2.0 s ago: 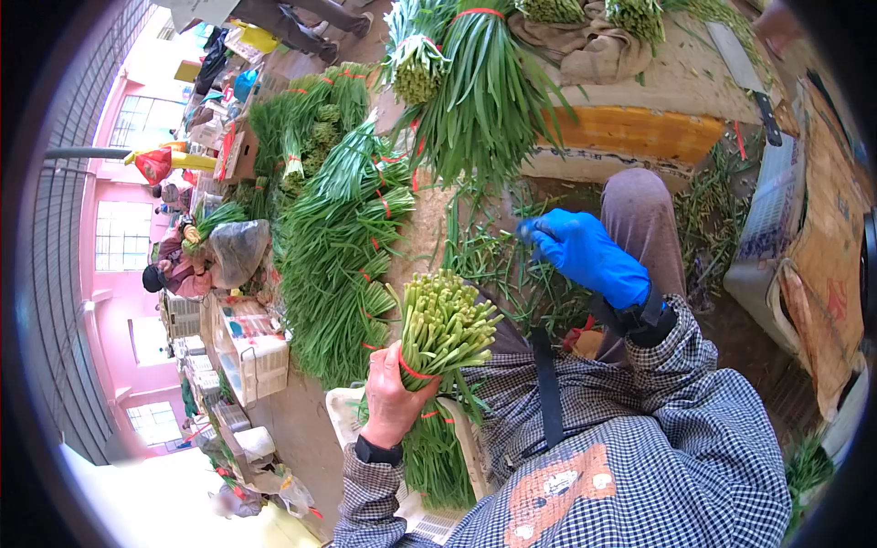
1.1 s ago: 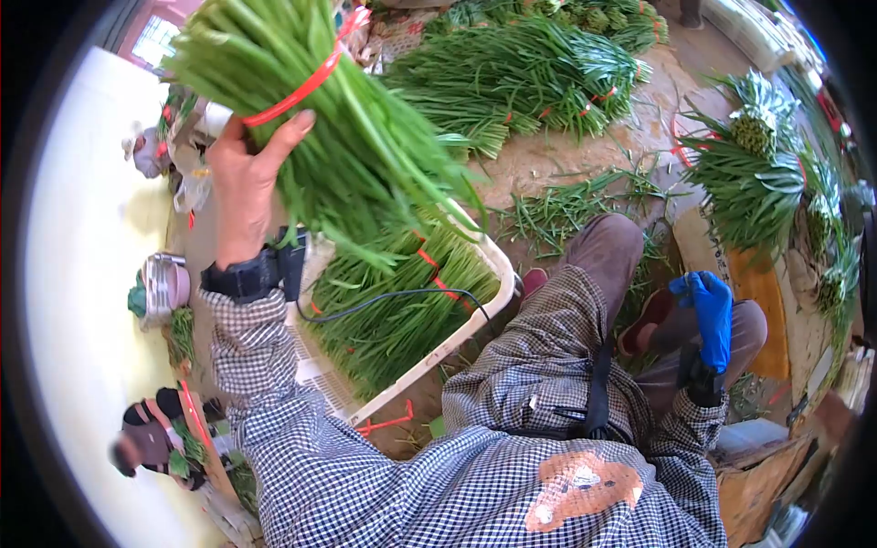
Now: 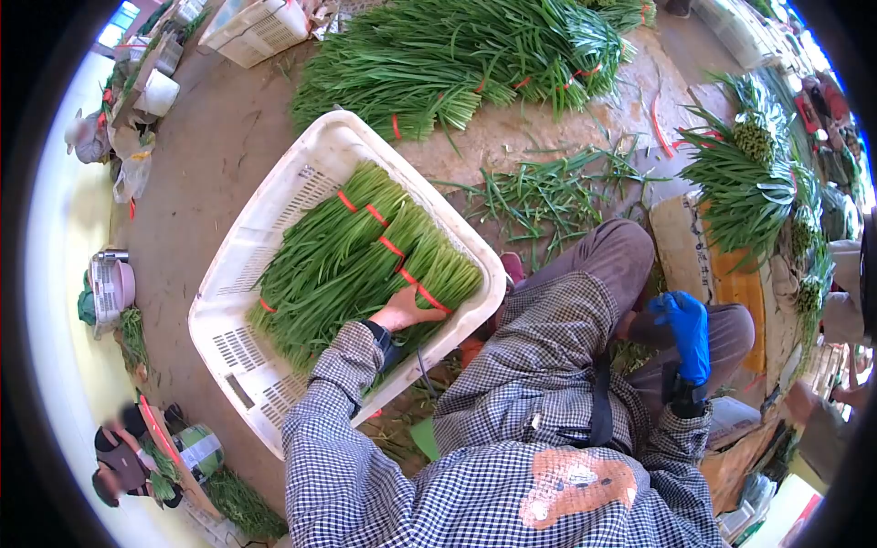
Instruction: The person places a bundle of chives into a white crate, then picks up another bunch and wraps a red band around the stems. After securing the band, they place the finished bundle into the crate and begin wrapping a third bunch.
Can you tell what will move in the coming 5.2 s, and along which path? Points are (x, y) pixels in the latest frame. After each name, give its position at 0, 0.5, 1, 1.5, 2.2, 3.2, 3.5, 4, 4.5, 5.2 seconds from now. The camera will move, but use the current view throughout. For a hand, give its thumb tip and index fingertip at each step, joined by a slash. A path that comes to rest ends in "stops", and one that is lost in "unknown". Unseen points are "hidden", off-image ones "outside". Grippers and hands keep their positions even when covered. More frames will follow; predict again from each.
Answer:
left hand: (441, 320)/(427, 286) (433, 322)/(415, 285) (311, 412)/(302, 400) (372, 332)/(358, 328) (431, 327)/(418, 321) (456, 282)/(447, 278) (407, 228)/(399, 232) (424, 252)/(417, 245) (421, 244)/(417, 242) (406, 215)/(406, 224)
right hand: (667, 300)/(659, 304) (660, 297)/(653, 303) (649, 301)/(644, 306) (649, 301)/(643, 306) (644, 304)/(639, 313) (647, 306)/(641, 312) (644, 306)/(638, 311) stops

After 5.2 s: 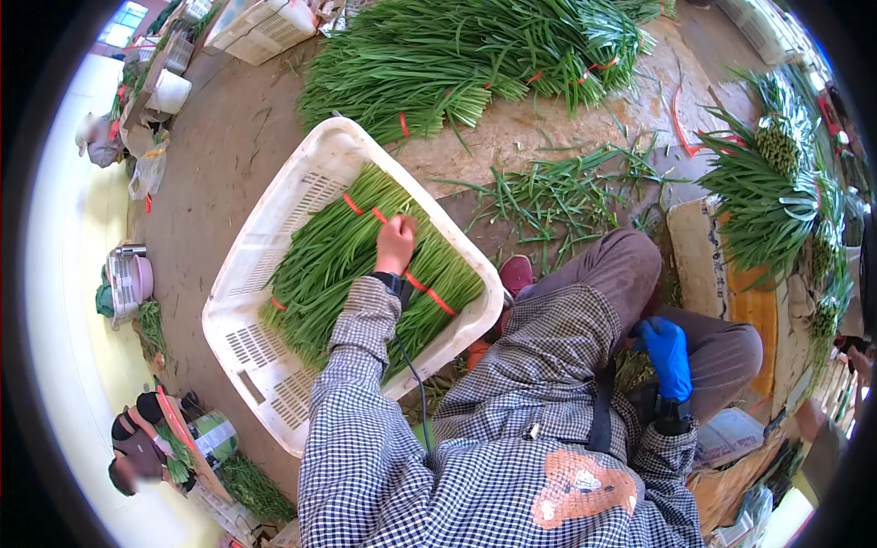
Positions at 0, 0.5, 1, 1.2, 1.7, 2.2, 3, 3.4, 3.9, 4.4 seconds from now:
chive bundle with red band: (778, 132) (778, 132) (778, 132) (778, 132) (778, 132) (778, 132) (783, 127) (768, 112) (720, 199) (659, 231)
left hand: (411, 220)/(411, 228) (495, 210)/(488, 206) (445, 268)/(438, 279) (540, 366)/(544, 347) (727, 450)/(766, 417) (792, 423)/(826, 404) (819, 158)/(796, 106) (781, 137)/(773, 119) (739, 295)/(734, 244) (720, 305)/(710, 256)
right hand: (644, 326)/(640, 330) (647, 324)/(640, 332) (646, 322)/(642, 324) (649, 323)/(645, 323) (739, 360)/(727, 361) (757, 363)/(763, 343) (774, 292)/(770, 276) (753, 285)/(756, 267) (745, 259)/(740, 238) (701, 287)/(693, 281)

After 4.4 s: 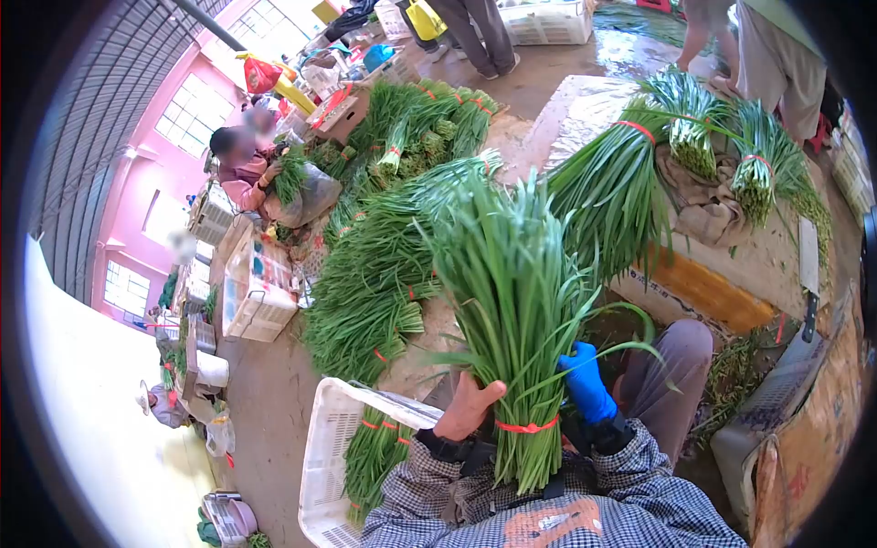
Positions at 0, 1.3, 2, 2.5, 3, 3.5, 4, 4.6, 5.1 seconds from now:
chive bundle with red band: (518, 336) (489, 373) (486, 371) (489, 369) (490, 371) (492, 371) (493, 370) (486, 370) (483, 366)
left hand: (505, 380)/(499, 347) (465, 383)/(454, 377) (447, 386)/(446, 384) (532, 408)/(534, 398) (437, 332)/(430, 336) (403, 333)/(406, 338) (336, 291)/(339, 289) (569, 412)/(592, 392) (586, 412)/(589, 398)
right hand: (548, 356)/(547, 354) (511, 383)/(508, 370) (512, 386)/(507, 374) (517, 388)/(508, 378) (514, 388)/(510, 374) (514, 387)/(516, 364) (516, 389)/(516, 366) (531, 410)/(524, 394) (534, 414)/(525, 400)

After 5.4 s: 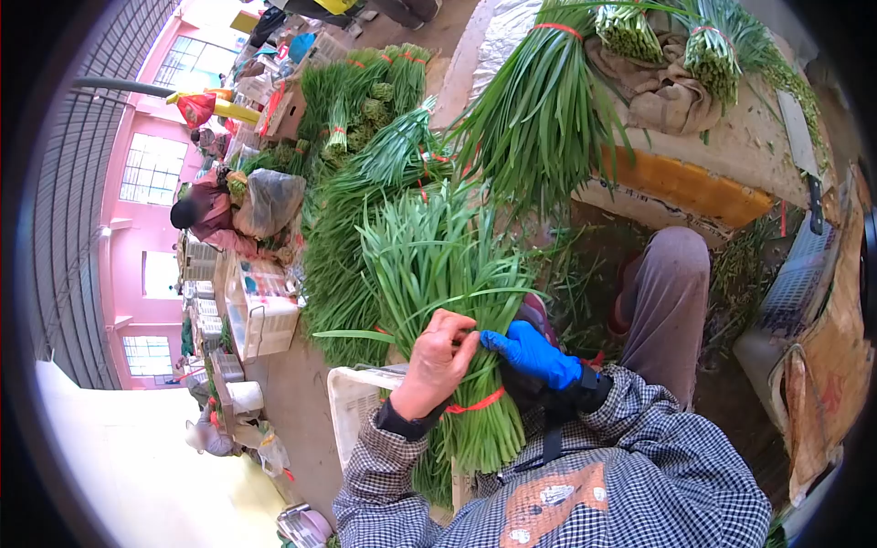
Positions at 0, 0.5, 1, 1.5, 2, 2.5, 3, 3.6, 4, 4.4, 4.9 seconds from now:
left hand: (475, 337)/(472, 324) (472, 339)/(464, 321) (454, 332)/(454, 312) (455, 331)/(449, 320) (471, 339)/(460, 323) (462, 327)/(463, 329) (466, 325)/(461, 307) (539, 371)/(559, 352) (498, 351)/(498, 339) (476, 349)/(478, 333) (485, 352)/(483, 348)
right hand: (485, 336)/(475, 333) (481, 345)/(474, 335) (482, 347)/(476, 339) (480, 348)/(473, 336) (481, 347)/(472, 332) (481, 347)/(473, 333) (481, 346)/(472, 334) (487, 362)/(488, 361) (487, 352)/(491, 355) (484, 355)/(477, 339) (487, 354)/(478, 334)

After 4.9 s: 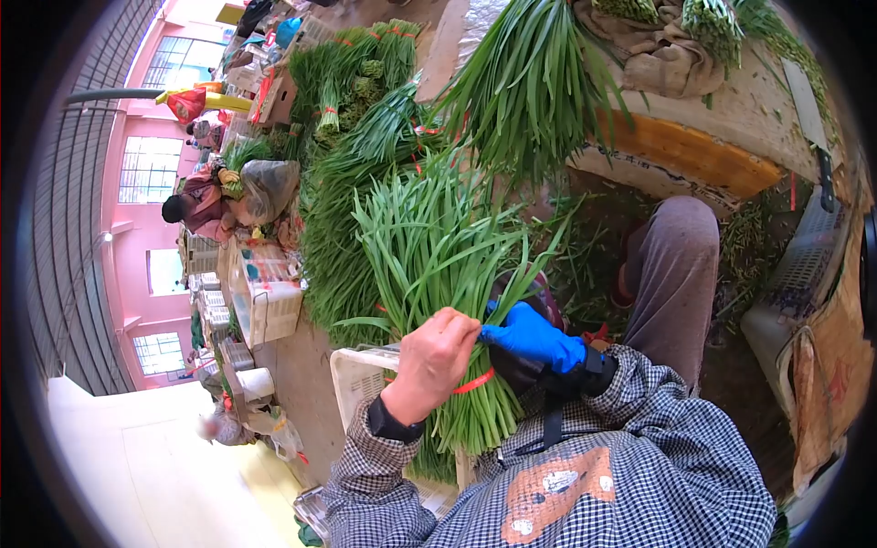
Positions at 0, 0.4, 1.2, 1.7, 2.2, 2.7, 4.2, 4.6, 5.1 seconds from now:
chive bundle with red band: (445, 299) (445, 297) (441, 305) (440, 307) (438, 308) (432, 315) (449, 311) (451, 304) (454, 303)
left hand: (475, 332)/(473, 329) (508, 353)/(521, 323) (437, 328)/(412, 289) (435, 327)/(425, 297) (430, 307)/(372, 261) (396, 320)/(361, 278) (432, 354)/(436, 331) (415, 349)/(411, 325) (339, 336)/(344, 339)
right hand: (480, 334)/(470, 312) (484, 340)/(474, 328) (476, 335)/(463, 312) (476, 332)/(465, 312) (476, 328)/(465, 311) (474, 323)/(472, 317) (478, 379)/(486, 325) (482, 367)/(486, 313) (491, 362)/(500, 319)

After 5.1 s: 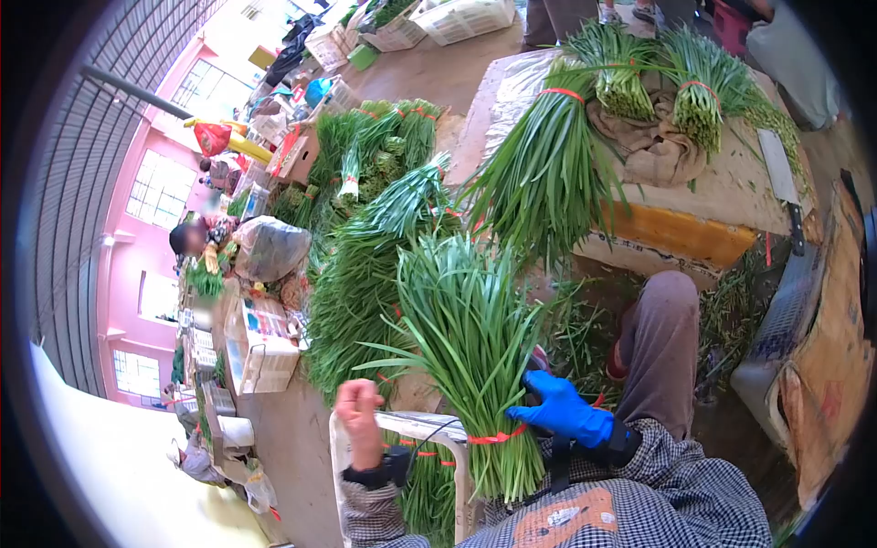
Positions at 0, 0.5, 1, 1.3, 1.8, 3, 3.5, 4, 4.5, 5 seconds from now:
chive bundle with red band: (477, 363) (483, 364) (484, 361) (486, 362) (479, 364) (495, 358) (476, 369) stops
left hand: (367, 385)/(371, 388) (469, 279)/(450, 255) (465, 270)/(459, 267) (452, 263)/(449, 266) (411, 264)/(417, 253) (477, 383)/(457, 354) (485, 418)/(482, 377) (464, 368)/(440, 337) (437, 365)/(388, 339) (471, 363)/(461, 359)
right hand: (509, 414)/(516, 379) (511, 411)/(517, 376) (512, 411)/(516, 373) (512, 409)/(514, 374) (515, 406)/(517, 378) (522, 427)/(521, 392) (492, 416)/(493, 383) (493, 411)/(491, 387) (498, 407)/(495, 386) (497, 408)/(497, 383)

